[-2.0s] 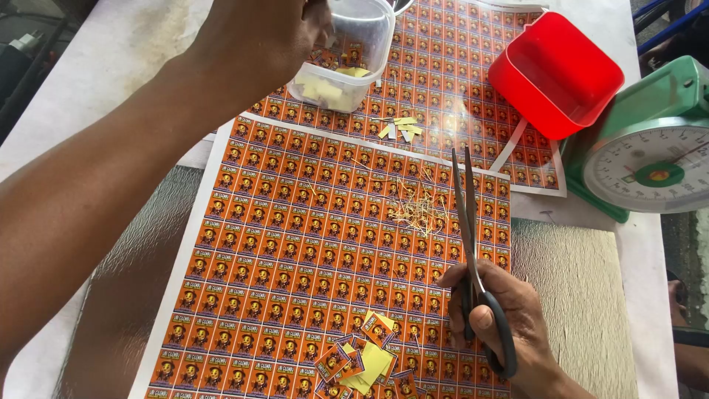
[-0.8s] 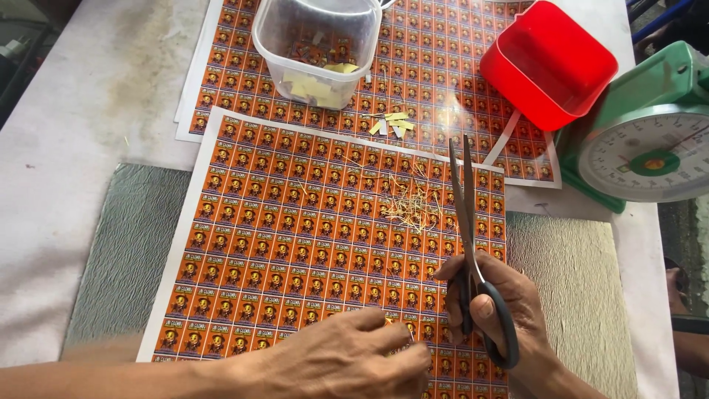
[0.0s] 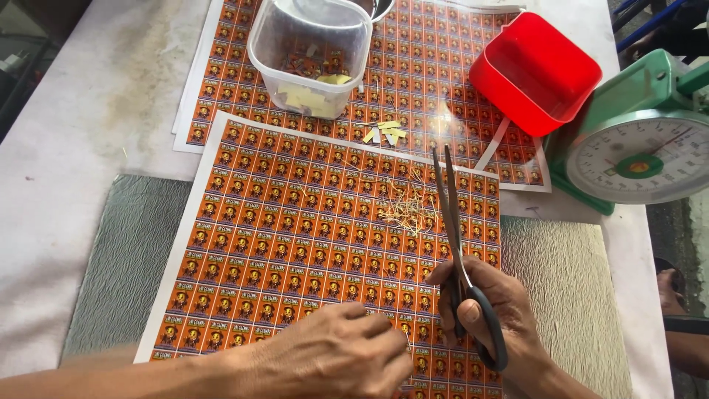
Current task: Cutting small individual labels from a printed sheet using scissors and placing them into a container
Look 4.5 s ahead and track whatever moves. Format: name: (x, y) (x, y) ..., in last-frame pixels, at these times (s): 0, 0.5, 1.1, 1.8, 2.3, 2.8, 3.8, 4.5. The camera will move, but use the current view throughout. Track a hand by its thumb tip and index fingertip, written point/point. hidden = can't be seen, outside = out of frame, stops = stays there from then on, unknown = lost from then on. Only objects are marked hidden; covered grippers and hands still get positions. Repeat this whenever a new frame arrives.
black-handled scissors: (459, 269) (448, 275) (449, 255) (457, 258) (476, 246) (435, 264) stops
small orange label: hidden hidden (383, 287) (405, 213) (417, 208) (394, 196) (400, 203) (401, 205)
left hand: (407, 360)/(383, 363) (400, 366)/(388, 365) (385, 282)/(379, 281) (400, 219)/(392, 219) (413, 217)/(407, 211) (387, 201)/(399, 193) (393, 206)/(395, 218) (394, 210)/(396, 221)
right hand: (462, 305)/(431, 283) (460, 310)/(423, 293) (442, 275)/(426, 277) (444, 281)/(431, 273) (447, 279)/(441, 253) (431, 300)/(414, 279) (427, 302)/(412, 286) (431, 297)/(412, 284)

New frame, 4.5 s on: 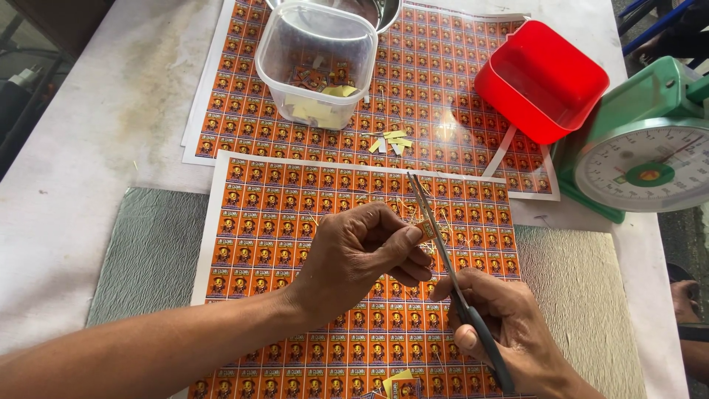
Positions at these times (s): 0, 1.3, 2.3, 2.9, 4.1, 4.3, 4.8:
black-handled scissors: (455, 287) (457, 288) (457, 287) (465, 288) (468, 280) (466, 283) (456, 287)
small orange label: (423, 231) (422, 232) (420, 232) (412, 227) (412, 230) (400, 214) (415, 224)
left hand: (417, 237)/(418, 246) (418, 233)/(419, 250) (417, 231)/(418, 248) (404, 229)/(422, 220) (416, 233)/(417, 230) (402, 219)/(428, 205) (418, 235)/(426, 254)
right hand: (459, 325)/(432, 304) (456, 327)/(437, 306) (451, 322)/(441, 308) (468, 327)/(436, 296) (471, 316)/(441, 289) (465, 319)/(439, 291) (457, 328)/(433, 299)

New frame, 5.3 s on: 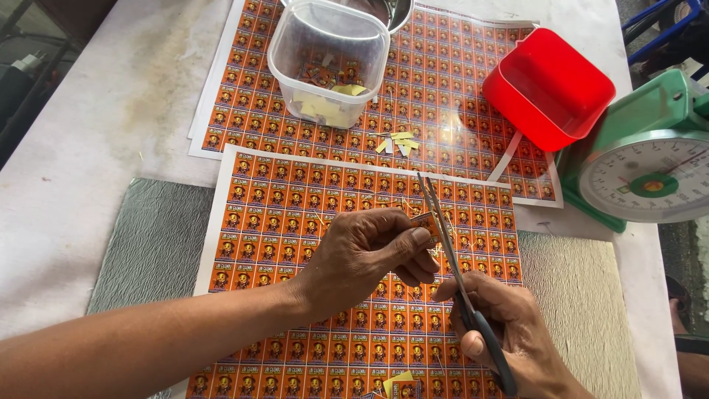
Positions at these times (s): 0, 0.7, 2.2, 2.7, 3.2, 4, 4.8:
small orange label: (424, 225) (427, 230) (426, 227) (413, 219) (406, 233) stops
left hand: (427, 237)/(434, 256) (429, 240)/(431, 260) (426, 235)/(440, 246) (410, 225)/(413, 242) (420, 241)/(395, 259) stops
right hand: (464, 330)/(436, 303) (459, 329)/(434, 303) (447, 316)/(439, 300) (463, 333)/(439, 306) (454, 340)/(432, 311) stops

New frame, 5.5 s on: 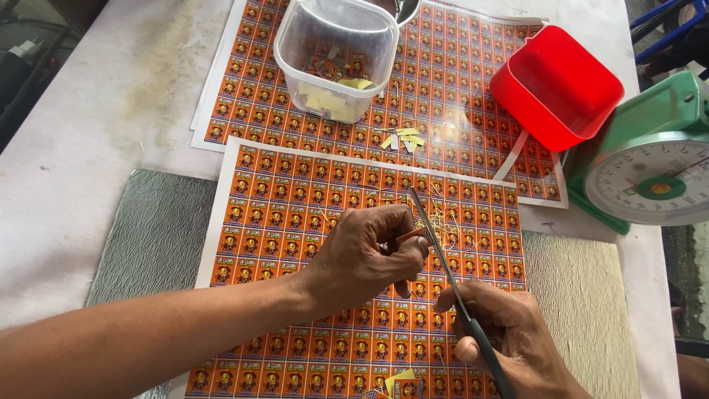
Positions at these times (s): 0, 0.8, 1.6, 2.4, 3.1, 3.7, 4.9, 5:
black-handled scissors: (459, 299) (459, 299) (460, 300) (461, 304) (461, 301) (479, 275) (467, 292) (466, 294)
small orange label: (411, 234) (411, 235) (413, 236) (413, 239) (413, 238) (439, 236) (422, 224) (421, 226)
left hand: (424, 243)/(403, 261) (425, 245)/(408, 260) (428, 247)/(413, 261) (427, 246)/(417, 264) (424, 249)/(412, 264) (435, 250)/(449, 243) (429, 234)/(431, 247) (429, 236)/(422, 260)
right hand: (454, 340)/(436, 314) (455, 339)/(436, 314) (455, 337)/(441, 316) (459, 344)/(438, 319) (458, 340)/(444, 323) (467, 305)/(455, 288) (460, 333)/(441, 304) (461, 335)/(440, 307)

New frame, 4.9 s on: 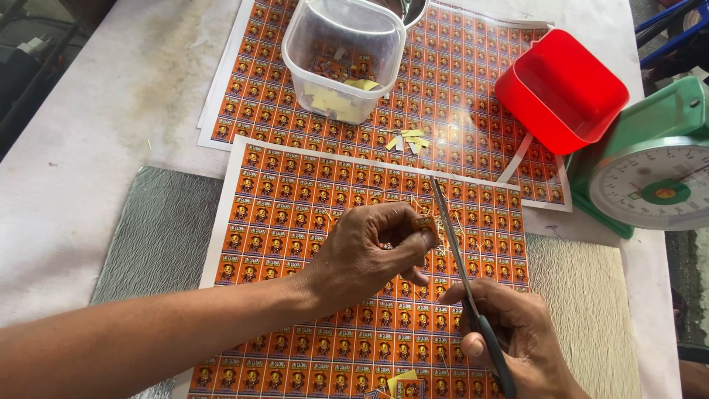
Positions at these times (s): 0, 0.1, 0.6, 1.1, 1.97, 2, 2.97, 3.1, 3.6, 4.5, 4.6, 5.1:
small orange label: (427, 226) (425, 228) (430, 236) (429, 235) (429, 236) (429, 236) (432, 237) (432, 238) (433, 237) (430, 237) (429, 234) (434, 244)
left hand: (433, 236)/(435, 248) (434, 238)/(426, 262) (437, 245)/(441, 262) (435, 245)/(436, 263) (436, 247)/(431, 268) (436, 247)/(431, 269) (439, 250)/(442, 270) (439, 251)/(443, 271) (438, 248)/(442, 270) (438, 249)/(440, 271) (439, 246)/(435, 271) (443, 257)/(439, 279)
right hand: (463, 335)/(444, 306) (464, 337)/(442, 309) (464, 344)/(440, 314) (463, 344)/(439, 312) (461, 344)/(440, 308) (462, 344)/(440, 307) (462, 342)/(448, 317) (460, 340)/(448, 316) (459, 337)/(450, 319) (452, 331)/(454, 323) (459, 328)/(452, 316) (468, 347)/(447, 321)

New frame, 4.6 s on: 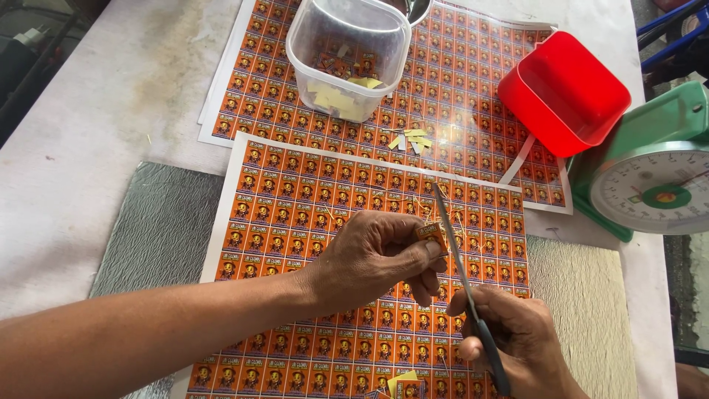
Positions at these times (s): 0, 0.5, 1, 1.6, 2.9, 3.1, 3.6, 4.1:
black-handled scissors: (470, 298) (470, 306) (467, 303) (466, 302) (470, 289) (472, 288) (482, 281) (478, 285)
small orange label: (432, 236) (437, 246) (438, 251) (439, 252) (353, 53) hidden hidden hidden
left hand: (442, 248)/(438, 274) (446, 259)/(442, 281) (449, 264)/(443, 287) (449, 268)/(448, 286) (338, 50)/(323, 24) (334, 51)/(328, 48) outside (428, 394)/(414, 389)
right hand: (459, 331)/(452, 318) (470, 351)/(448, 323) (465, 349)/(449, 320) (455, 341)/(451, 323) (461, 323)/(451, 307) (460, 322)/(450, 306) (480, 317)/(457, 301) (478, 321)/(456, 302)

